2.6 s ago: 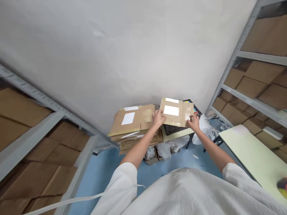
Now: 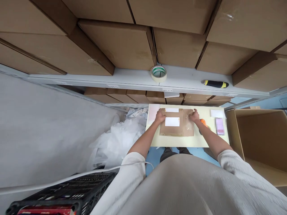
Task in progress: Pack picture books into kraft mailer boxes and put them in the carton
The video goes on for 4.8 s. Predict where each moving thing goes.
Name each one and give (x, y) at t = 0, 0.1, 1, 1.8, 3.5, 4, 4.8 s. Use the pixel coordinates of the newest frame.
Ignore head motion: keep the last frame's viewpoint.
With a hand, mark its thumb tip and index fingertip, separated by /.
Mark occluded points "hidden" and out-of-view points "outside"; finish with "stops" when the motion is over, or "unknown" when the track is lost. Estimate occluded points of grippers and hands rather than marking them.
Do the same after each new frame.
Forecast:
small kraft mailer box: (177, 122) (177, 121) (179, 116) (180, 119) (180, 120) (179, 127) (178, 125)

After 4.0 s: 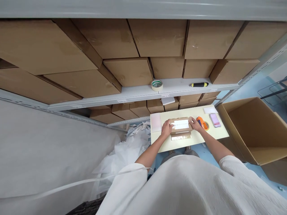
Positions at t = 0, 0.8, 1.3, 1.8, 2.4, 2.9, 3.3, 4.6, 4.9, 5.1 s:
orange and blue tape dispenser: (203, 124) (200, 123) (199, 122) (188, 114) (185, 116) (186, 116) (186, 116) (183, 118) stops
left hand: (172, 124)/(172, 120) (182, 128)/(183, 124) (182, 128)/(183, 124) (180, 128)/(182, 124) (179, 128)/(182, 124) (177, 118)/(177, 117) (181, 117)/(178, 114) (165, 124)/(160, 122) unknown
right hand: (189, 121)/(189, 118) (199, 126)/(201, 125) (201, 124)/(201, 123) (194, 114)/(192, 114) (190, 118)/(191, 115) (192, 122)/(194, 116) (192, 122)/(194, 116) (190, 122)/(188, 117) stops

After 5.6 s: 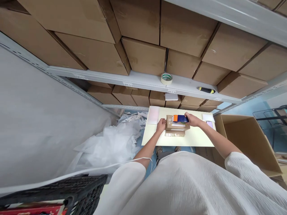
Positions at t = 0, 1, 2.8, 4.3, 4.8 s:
small kraft mailer box: (176, 125) (177, 125) (177, 125) (176, 125) (178, 115)
orange and blue tape dispenser: (180, 119) (196, 121) (203, 124) stops
left hand: (166, 122)/(166, 119) (170, 126)/(171, 115) (171, 126)/(171, 114) (171, 119)/(170, 115) (172, 116)/(171, 117)
right hand: (186, 124)/(185, 118) (198, 124)/(197, 121) (198, 124)/(201, 125) (188, 121)/(188, 117) (191, 120)/(191, 117)

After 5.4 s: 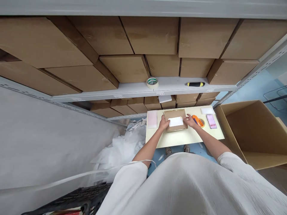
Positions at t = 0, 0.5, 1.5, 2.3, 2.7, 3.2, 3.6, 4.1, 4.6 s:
pale pink picture book: (152, 119) (152, 119) (152, 119) (151, 119) (152, 119) (153, 118) (149, 110) (174, 115) (175, 120)
right hand: (184, 119)/(186, 114) (189, 116)/(187, 117) (181, 126)/(180, 113) (182, 125)/(179, 112) (182, 126)/(180, 112) (182, 126)/(180, 111) (182, 126)/(179, 112) (182, 125)/(183, 109) (183, 124)/(184, 110)

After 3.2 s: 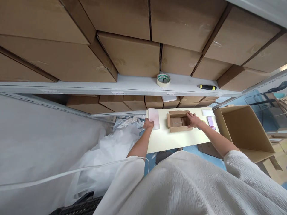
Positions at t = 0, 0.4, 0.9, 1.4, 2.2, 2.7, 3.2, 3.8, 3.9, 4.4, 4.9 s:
orange and blue tape dispenser: (202, 123) (202, 123) (202, 123) (202, 123) (202, 123) (202, 123) (202, 123) (200, 122) (199, 123) (199, 123) (200, 115)
pale pink picture book: (154, 118) (154, 111) (182, 117) (181, 122) (181, 122) hidden hidden hidden hidden hidden hidden
left hand: (153, 122)/(150, 120) (154, 115)/(150, 114) (176, 118)/(177, 116) (172, 116)/(174, 113) (169, 132)/(172, 123) (173, 122)/(171, 121) (172, 123)/(171, 116) (176, 126)/(178, 121) stops
right hand: (187, 128)/(185, 113) (187, 128)/(184, 114) (187, 127)/(189, 111) (188, 126)/(190, 111) (193, 120)/(190, 116) (192, 112)/(190, 110) (190, 119)/(189, 117) (198, 124)/(198, 124) (198, 126)/(199, 126) (199, 127)/(198, 125) (204, 117)/(201, 116)

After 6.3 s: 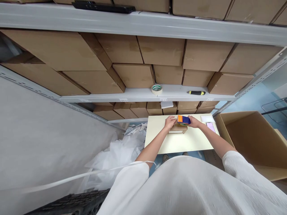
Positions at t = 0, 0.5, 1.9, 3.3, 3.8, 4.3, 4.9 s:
orange and blue tape dispenser: (184, 120) (181, 121) (177, 120) (182, 121) (201, 122) (201, 120) (192, 121)
left hand: (177, 119)/(175, 117) (172, 121)/(169, 117) (162, 125)/(158, 124) (170, 129)/(170, 118) stops
right hand: (187, 125)/(188, 121) (185, 126)/(185, 121) (185, 123)/(185, 119) (189, 124)/(189, 121) (208, 126)/(205, 123) (208, 123)/(205, 120) (195, 124)/(192, 120)

